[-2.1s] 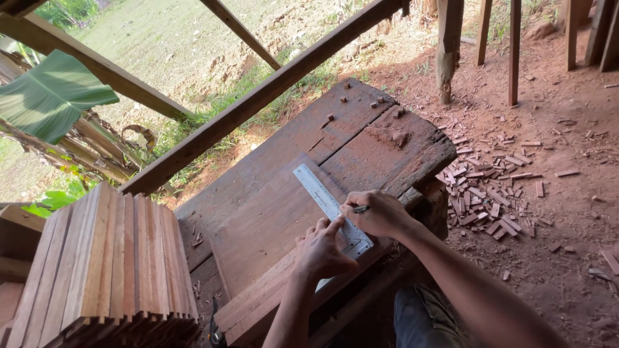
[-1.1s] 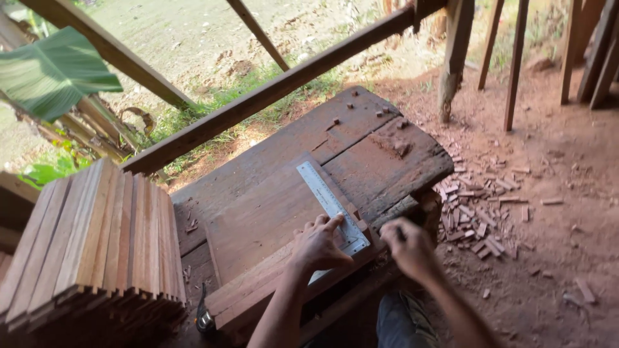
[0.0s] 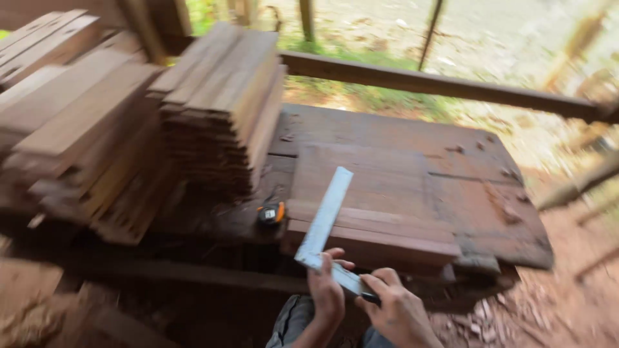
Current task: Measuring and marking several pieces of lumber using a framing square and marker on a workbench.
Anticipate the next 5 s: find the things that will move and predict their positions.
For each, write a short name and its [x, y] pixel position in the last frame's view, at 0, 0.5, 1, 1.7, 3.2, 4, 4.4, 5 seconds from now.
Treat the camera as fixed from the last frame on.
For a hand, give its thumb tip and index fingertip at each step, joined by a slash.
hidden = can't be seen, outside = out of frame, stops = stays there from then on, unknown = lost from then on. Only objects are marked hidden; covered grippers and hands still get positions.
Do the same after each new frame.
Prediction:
metal framing square: [323, 220] [305, 213] [311, 211] [316, 202] [316, 203] [318, 197] stops
pen with black cap: [368, 298] [373, 271] [378, 268] [389, 262] [388, 200] [313, 193] [312, 193] [312, 186]
left hand: [324, 257]/[339, 252] [342, 288]/[339, 254] [354, 280]/[344, 221] [356, 248]/[363, 223] [360, 251]/[366, 222] [356, 245]/[370, 230] [360, 247]/[374, 234] [359, 252]/[365, 241]
right hand: [363, 303]/[364, 281] [387, 279]/[365, 248] [370, 267]/[372, 245] [378, 262]/[375, 238] [412, 184]/[379, 194] [307, 214]/[308, 211] [306, 215]/[308, 213] [306, 210]/[308, 204]

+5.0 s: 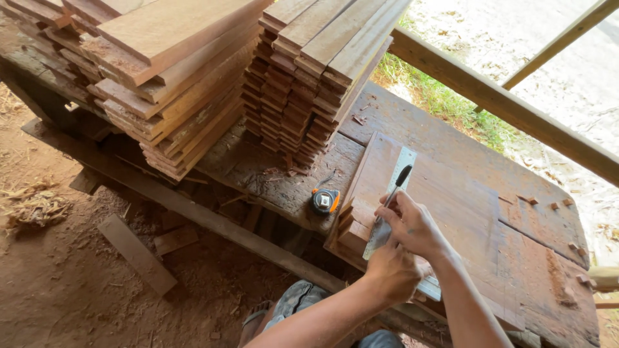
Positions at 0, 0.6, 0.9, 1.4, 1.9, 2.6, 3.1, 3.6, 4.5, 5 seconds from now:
pen with black cap: [396, 189] [394, 181] [398, 188] [391, 201] [411, 199] [460, 310] [447, 298] [451, 297] [452, 290] [479, 239]
left hand: [413, 278]/[420, 268] [415, 274]/[435, 259] [415, 286]/[413, 276] [414, 271]/[420, 264] [418, 277]/[435, 258] [418, 277]/[439, 255] [408, 295]/[438, 255] [415, 282]/[429, 258] [417, 281]/[429, 258] [413, 287]/[434, 258]
right hand: [378, 212]/[381, 206] [383, 199]/[385, 195] [386, 203]/[388, 198] [379, 214]/[379, 212] [392, 211]/[390, 207] [438, 306]/[446, 290] [426, 296]/[435, 278] [431, 295]/[435, 283] [435, 294]/[438, 283] [445, 230]/[435, 223]

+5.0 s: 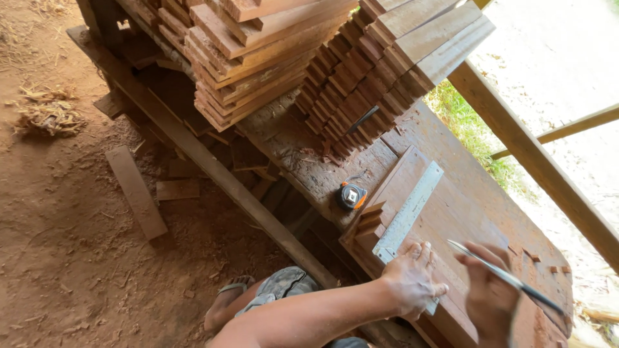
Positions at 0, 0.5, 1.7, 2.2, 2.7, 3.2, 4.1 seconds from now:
metal framing square: [406, 216] [407, 213] [410, 217] [413, 223] [410, 229] stops
pen with black cap: [505, 276] [427, 212] [423, 202] [429, 195] [427, 193] [433, 207] [428, 202]
left hand: [417, 305]/[444, 284] [416, 296]/[409, 295] [422, 303]/[415, 303] [424, 307]/[424, 307] [421, 314]/[439, 301] [421, 315]/[432, 299] [423, 318]/[419, 306]
right hand: [472, 259]/[462, 249] [403, 228]/[402, 216] [401, 221]/[401, 213] [408, 218]/[412, 210] [412, 212]/[416, 207] [413, 221]/[414, 214] [410, 218]/[417, 214]

